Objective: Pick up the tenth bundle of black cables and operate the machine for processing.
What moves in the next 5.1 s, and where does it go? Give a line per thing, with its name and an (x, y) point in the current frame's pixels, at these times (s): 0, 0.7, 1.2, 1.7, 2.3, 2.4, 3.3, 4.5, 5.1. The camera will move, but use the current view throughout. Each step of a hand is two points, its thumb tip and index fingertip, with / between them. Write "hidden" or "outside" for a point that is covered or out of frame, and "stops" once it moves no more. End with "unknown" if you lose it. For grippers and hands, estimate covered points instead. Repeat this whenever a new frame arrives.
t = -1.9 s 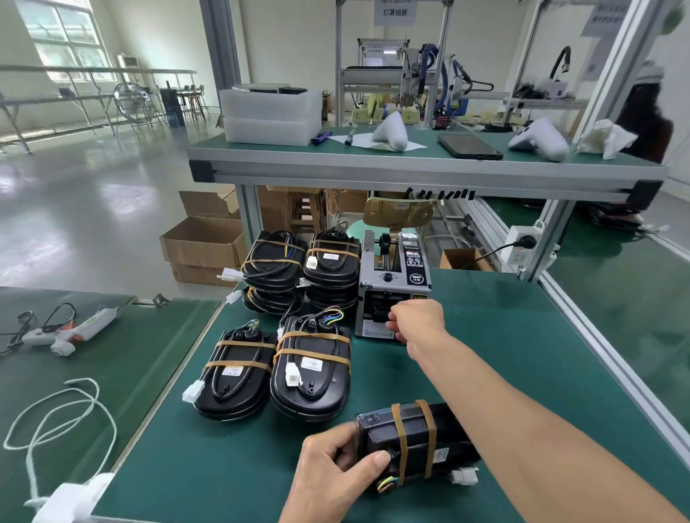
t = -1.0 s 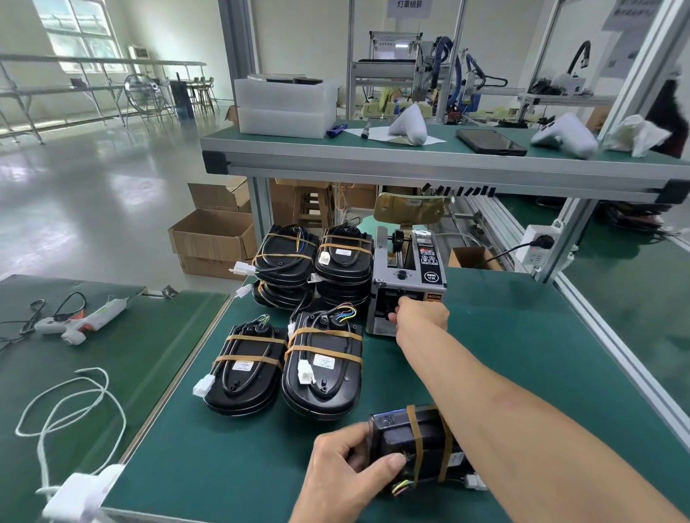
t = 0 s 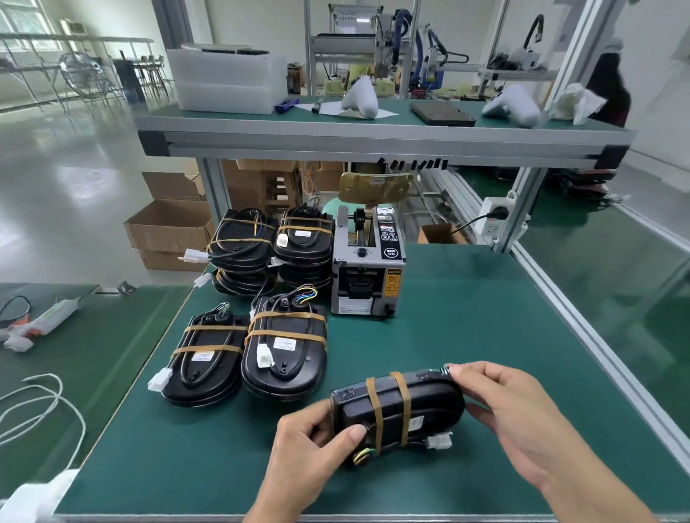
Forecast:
black oval housing with cable and rubber bands: (397, 413) (396, 414) (397, 412) (396, 412) (396, 412) (396, 413) (395, 411) (398, 412) (378, 411)
small piece of black tape: (444, 370) (427, 375) (425, 373) (423, 374) (424, 371) (422, 373) (418, 373) hidden hidden
left hand: (361, 425)/(363, 399) (358, 422)/(354, 393) (356, 420)/(354, 393) (356, 421)/(353, 395) (358, 422)/(358, 399) (357, 420)/(357, 396) (356, 420)/(353, 393) (359, 426)/(354, 427) (376, 440)/(363, 426)
right hand: (448, 371)/(448, 385) (427, 375)/(429, 382) (424, 375)/(426, 380) (424, 372)/(427, 374) (424, 369)/(429, 384) (421, 371)/(426, 383) (418, 371)/(424, 370) (444, 367)/(427, 377) (362, 391)/(385, 367)

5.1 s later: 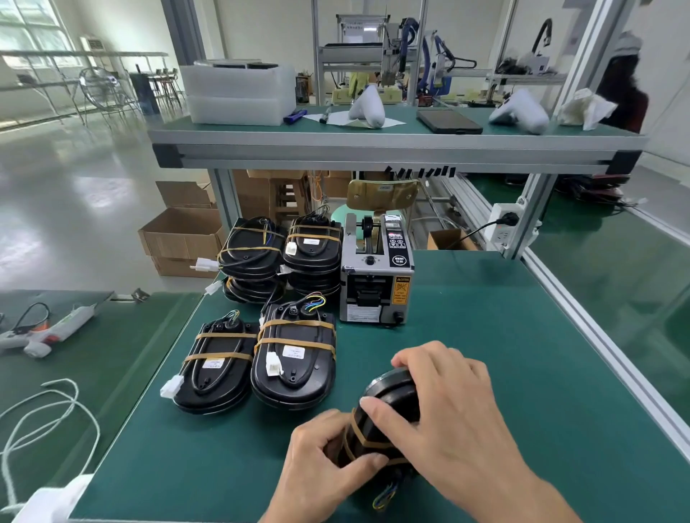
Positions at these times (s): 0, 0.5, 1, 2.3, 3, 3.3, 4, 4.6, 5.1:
black oval housing with cable and rubber bands: (386, 421) (396, 427) stops
small piece of black tape: hidden hidden hidden hidden (422, 345) (415, 363) (416, 369) stops
small piece of black tape: hidden hidden hidden hidden (437, 333) (431, 335) (423, 330) (419, 334) (416, 331)
left hand: (385, 450)/(371, 436) (383, 458)/(374, 434) (389, 459)/(375, 443) (384, 447)/(371, 421) (382, 454)/(362, 444) stops
right hand: (370, 401)/(393, 376) (390, 294)/(385, 302) (380, 296)/(378, 289) (351, 321)/(352, 321) (440, 344)/(436, 357) (440, 343)/(424, 369) (423, 333)/(421, 371) stops

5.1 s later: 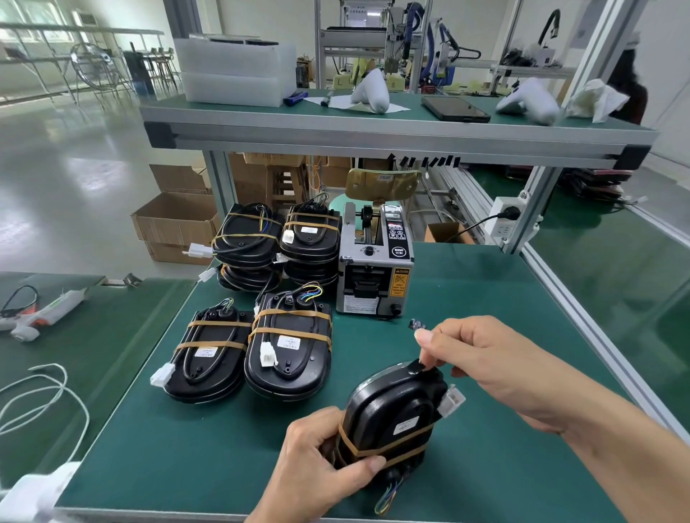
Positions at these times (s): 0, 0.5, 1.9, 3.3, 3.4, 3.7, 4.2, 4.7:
black oval housing with cable and rubber bands: (391, 421) (391, 421) (390, 427) (386, 418) (389, 418) (409, 400) (407, 414) (405, 416)
small piece of black tape: (416, 325) (412, 328) (404, 350) (434, 346) (434, 346) (410, 343) (335, 426) (418, 357)
left hand: (377, 455)/(357, 442) (377, 455)/(357, 443) (382, 461)/(369, 443) (381, 454)/(359, 443) (389, 456)/(370, 436) (378, 453)/(356, 379) (375, 442)/(371, 395) (370, 434)/(372, 401)
right hand: (422, 330)/(420, 370) (416, 332)/(431, 366) (410, 357)/(440, 383) (426, 354)/(404, 332) (427, 355)/(409, 328) (419, 353)/(419, 306) (339, 426)/(353, 374) (427, 355)/(423, 350)

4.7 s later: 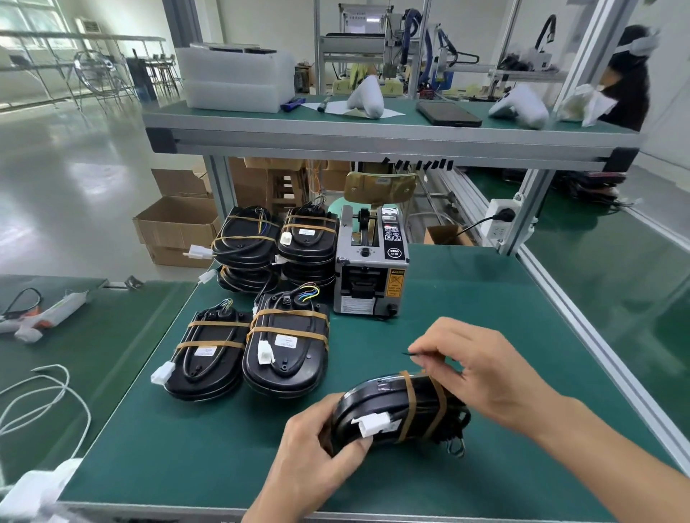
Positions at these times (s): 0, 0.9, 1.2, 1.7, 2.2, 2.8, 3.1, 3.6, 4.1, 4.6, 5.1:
left hand: (365, 429)/(367, 398) (359, 424)/(360, 408) (360, 421)/(360, 403) (361, 419)/(360, 403) (360, 420)/(360, 400) (359, 421)/(357, 402) (357, 423)/(355, 406) (360, 422)/(359, 405) (365, 428)/(365, 415) (368, 434)/(361, 419) (365, 429)/(362, 420)
right hand: (419, 351)/(416, 347) (409, 360)/(394, 367) (406, 357)/(397, 367) (402, 359)/(396, 367) (400, 356)/(394, 364) (400, 359)/(393, 366) (404, 356)/(379, 360) (383, 416)/(368, 375) (380, 419)/(377, 380) (365, 431)/(375, 379) (387, 400)/(392, 369)

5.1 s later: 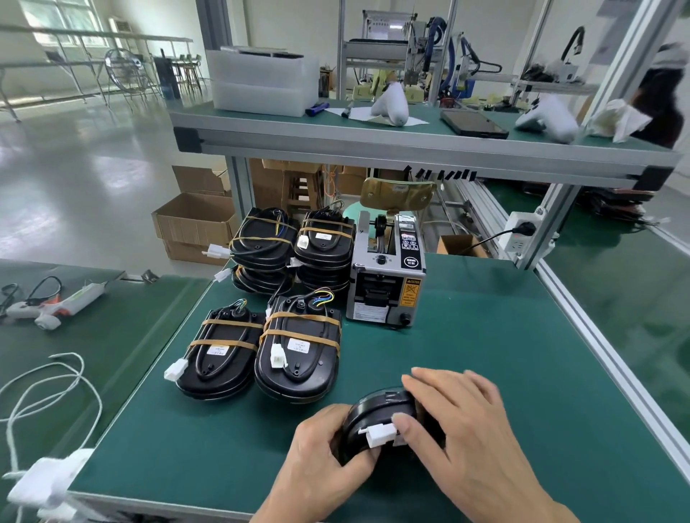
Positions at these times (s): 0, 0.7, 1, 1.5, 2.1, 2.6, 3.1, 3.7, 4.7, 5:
small piece of black tape: hidden hidden hidden hidden hidden (474, 349) (468, 387) stops
left hand: (374, 442)/(372, 432) (385, 449)/(380, 418) (385, 447)/(377, 418) (385, 446)/(374, 418) (384, 444)/(375, 420) (381, 450)/(375, 427) (383, 451)/(376, 430) (384, 452)/(378, 431) (383, 452)/(379, 427) (383, 451)/(378, 424)
right hand: (400, 414)/(406, 382) (392, 311)/(384, 320) (391, 298)/(383, 293) (383, 290)/(388, 292) (383, 287)/(389, 294) (475, 352)/(472, 358) (470, 386)/(470, 395) (465, 389)/(467, 394) (466, 390)/(468, 398) (466, 391)/(473, 405)

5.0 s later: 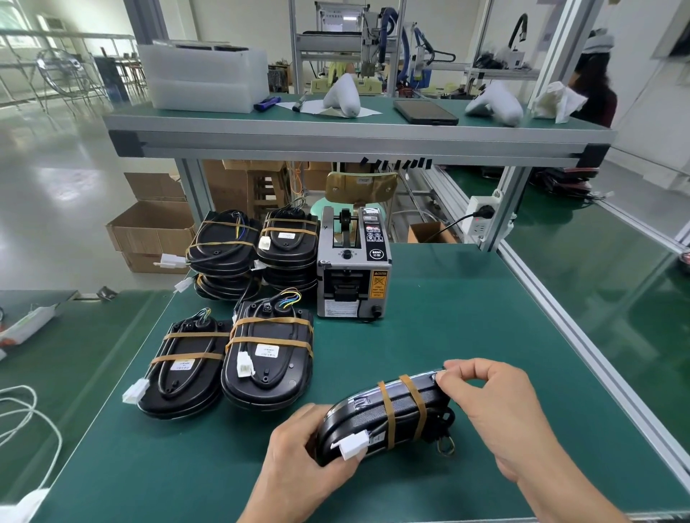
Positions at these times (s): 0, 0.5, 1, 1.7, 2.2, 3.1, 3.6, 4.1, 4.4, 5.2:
black oval housing with cable and rubber bands: (386, 416) (386, 417) (387, 417) (386, 416) (386, 417) (361, 401) (370, 392) (364, 391) (361, 391) (350, 386)
left hand: (361, 446)/(353, 420) (360, 448)/(353, 420) (358, 448)/(353, 417) (359, 444)/(356, 417) (359, 447)/(355, 411) (354, 451)/(353, 402) (357, 442)/(349, 392) (349, 437)/(342, 405) (348, 438)/(340, 401) (347, 436)/(335, 387)
right hand: (437, 376)/(444, 390) (431, 370)/(439, 370) (435, 371)/(446, 385) (436, 371)/(438, 374) (435, 372)/(422, 385) (323, 390)/(343, 389) (435, 279)/(424, 279) (355, 293)/(350, 296) (357, 289)/(354, 292) (350, 283)/(351, 286)

